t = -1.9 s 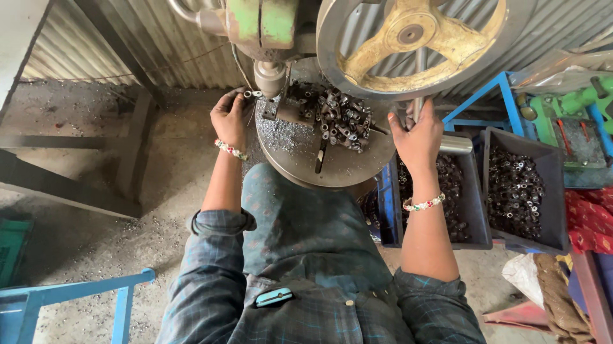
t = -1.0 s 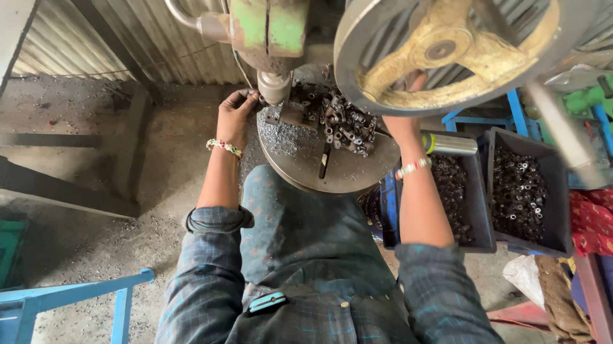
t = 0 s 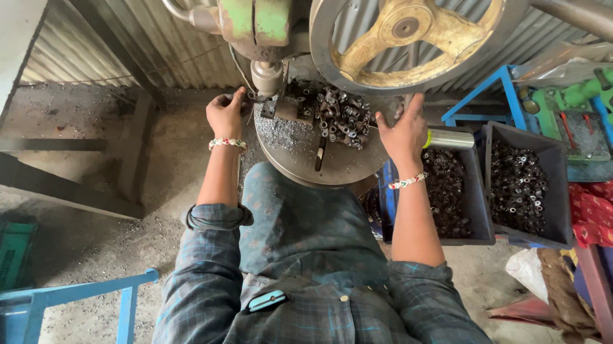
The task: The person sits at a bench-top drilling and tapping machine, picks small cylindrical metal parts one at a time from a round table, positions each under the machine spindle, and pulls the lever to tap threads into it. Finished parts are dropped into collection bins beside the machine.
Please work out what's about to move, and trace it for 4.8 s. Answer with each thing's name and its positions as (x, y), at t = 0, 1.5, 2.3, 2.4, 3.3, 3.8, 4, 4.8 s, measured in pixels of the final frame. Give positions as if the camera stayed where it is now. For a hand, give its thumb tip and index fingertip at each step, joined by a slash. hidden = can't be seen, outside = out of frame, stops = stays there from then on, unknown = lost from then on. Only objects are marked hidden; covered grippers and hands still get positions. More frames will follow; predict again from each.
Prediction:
steel feed lever: (413, 65) (409, 66) (382, 61) (382, 60) (406, 86) (413, 59) (413, 63) (484, 139)
handful of small metal parts: (243, 97) (217, 132) hidden hidden hidden hidden hidden hidden
handful of small metal parts: hidden hidden (311, 106) (304, 112) (245, 141) (247, 104) stops
left hand: (243, 85)/(242, 96) (207, 114)/(214, 116) (322, 114)/(300, 99) (318, 120)/(292, 103) (235, 129)/(236, 122) (242, 97)/(244, 93) (241, 92)/(243, 89) (249, 98)/(249, 98)
right hand: (378, 113)/(411, 97) (378, 113)/(416, 94) (366, 103)/(390, 92) (366, 102)/(390, 93) (380, 102)/(411, 87) (382, 105)/(417, 87) (382, 105)/(406, 97) (363, 57)/(384, 34)

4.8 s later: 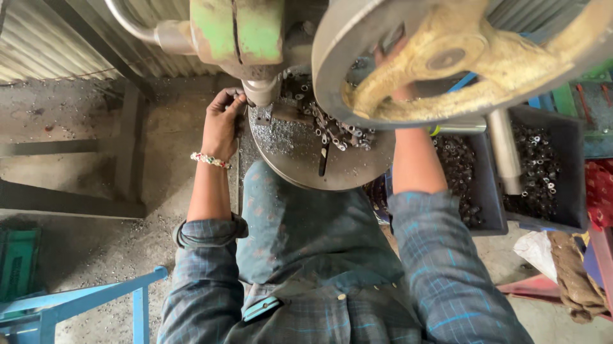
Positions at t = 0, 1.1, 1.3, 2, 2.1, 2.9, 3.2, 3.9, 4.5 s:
steel feed lever: (501, 129) (413, 54) (414, 60) (416, 66) (416, 66) (486, 129) (500, 114) (412, 62) (413, 54)
left hand: (242, 96)/(242, 96) (229, 83)/(233, 95) (237, 80)/(241, 91) (230, 91)/(236, 96) (231, 89)/(237, 93) (245, 87)/(251, 90) (239, 78)/(247, 81) (326, 144)/(317, 133) (336, 154)/(325, 141)
right hand: (365, 41)/(389, 13) (379, 100)/(408, 85) (381, 105)/(404, 92) (384, 108)/(403, 96) (384, 107)/(403, 96) (368, 36)/(393, 16) (366, 47)/(401, 19) (382, 100)/(418, 80) (385, 97)/(420, 76)

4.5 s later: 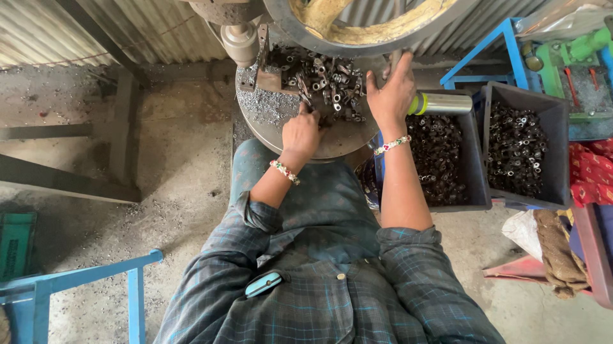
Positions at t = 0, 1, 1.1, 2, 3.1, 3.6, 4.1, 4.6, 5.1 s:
steel feed lever: (397, 29) (402, 21) (402, 21) (448, 96) (401, 30) (402, 53) (454, 105) (397, 42) (390, 66)
handful of small metal parts: (314, 111) (218, 81) (218, 79) (230, 89) (223, 89) (229, 92) (233, 88) (227, 92) (225, 87)
left hand: (325, 132)/(314, 119) (224, 80)/(217, 72) (226, 79)/(218, 71) (234, 70)/(235, 67) (223, 61)/(221, 71) (234, 67)/(231, 76) (237, 62)/(236, 69) (217, 65)/(219, 77) (216, 52)/(218, 60)
right hand: (371, 74)/(404, 51) (373, 76)/(406, 51) (373, 76)/(404, 51) outside (368, 77)/(397, 60) (371, 74)/(391, 59) outside (371, 87)/(406, 71) (367, 83)/(403, 61)

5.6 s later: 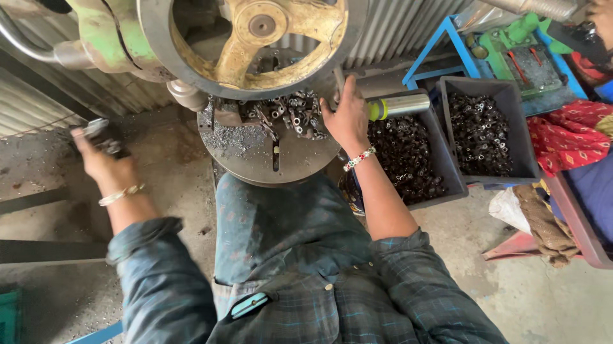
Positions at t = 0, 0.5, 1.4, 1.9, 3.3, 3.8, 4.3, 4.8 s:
steel feed lever: (339, 76) (334, 65) (345, 64) (347, 31) (355, 36) (455, 76) (459, 68) (351, 37)
handful of small metal parts: (103, 140) (276, 205) hidden hidden hidden hidden hidden hidden
handful of small metal parts: hidden hidden (266, 110) (260, 117) (197, 114) (203, 116) (201, 117) (195, 108)
left hand: (73, 122)/(93, 117) (271, 186)/(277, 185) (271, 124)/(275, 107) (262, 131)/(271, 123) (197, 109)/(195, 106) (198, 107)/(201, 106) (197, 111)/(197, 107) (189, 103)/(188, 99)
right hand: (323, 101)/(348, 78) (318, 104)/(348, 71) (322, 91)/(342, 68) (328, 89)/(347, 62) (333, 89)/(351, 72) (310, 56)/(337, 24) (312, 54)/(332, 35) (330, 95)/(353, 68)

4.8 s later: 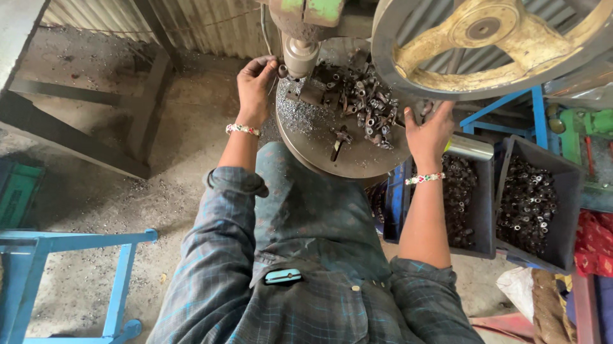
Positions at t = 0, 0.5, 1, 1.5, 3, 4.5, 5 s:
steel feed lever: (454, 63) (451, 69) (455, 61) (450, 70) (448, 78) (453, 62) (452, 66)
handful of small metal parts: (276, 71) (228, 50) (274, 78) (281, 82) (277, 72) hidden hidden
handful of small metal parts: hidden hidden hidden hidden hidden (275, 114) (276, 94)
left hand: (273, 65)/(273, 61) (223, 38)/(227, 46) (271, 66)/(270, 76) (281, 66)/(281, 76) (263, 47)/(263, 61) (269, 101)/(272, 99) (277, 81)/(280, 81)
right hand: (406, 110)/(442, 93) (407, 109)/(438, 99) (408, 108)/(452, 86) (405, 101)/(435, 91) (408, 108)/(432, 102) (410, 105)/(438, 92) (411, 105)/(437, 99)

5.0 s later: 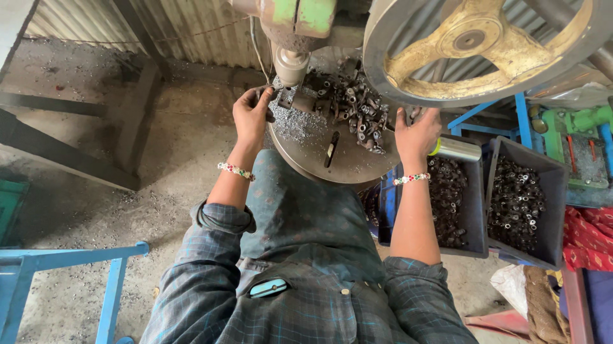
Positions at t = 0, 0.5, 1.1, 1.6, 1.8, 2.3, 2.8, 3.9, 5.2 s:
steel feed lever: (439, 72) (438, 76) (477, 139) (440, 78) (438, 75) (437, 81) (493, 147) (430, 66) (440, 75)
handful of small metal parts: (267, 102) (270, 95) (272, 97) (246, 86) (259, 87) (270, 93) (272, 95) hidden hidden
handful of small metal parts: hidden hidden hidden hidden hidden hidden hidden (336, 112) (265, 104)
left hand: (269, 89)/(271, 89) (271, 80)/(274, 87) (275, 78)/(274, 89) (242, 71)/(244, 83) (256, 74)/(256, 91) (273, 75)/(272, 90) (275, 75)/(275, 86) (337, 131)/(340, 118) (264, 86)/(267, 90)
right hand: (401, 110)/(425, 103) (400, 110)/(422, 107) (415, 34)/(445, 24) (397, 116)/(429, 105) (397, 114)/(430, 100) (398, 112)/(426, 102) (416, 44)/(450, 40) (396, 96)/(417, 84) (403, 101)/(415, 106)

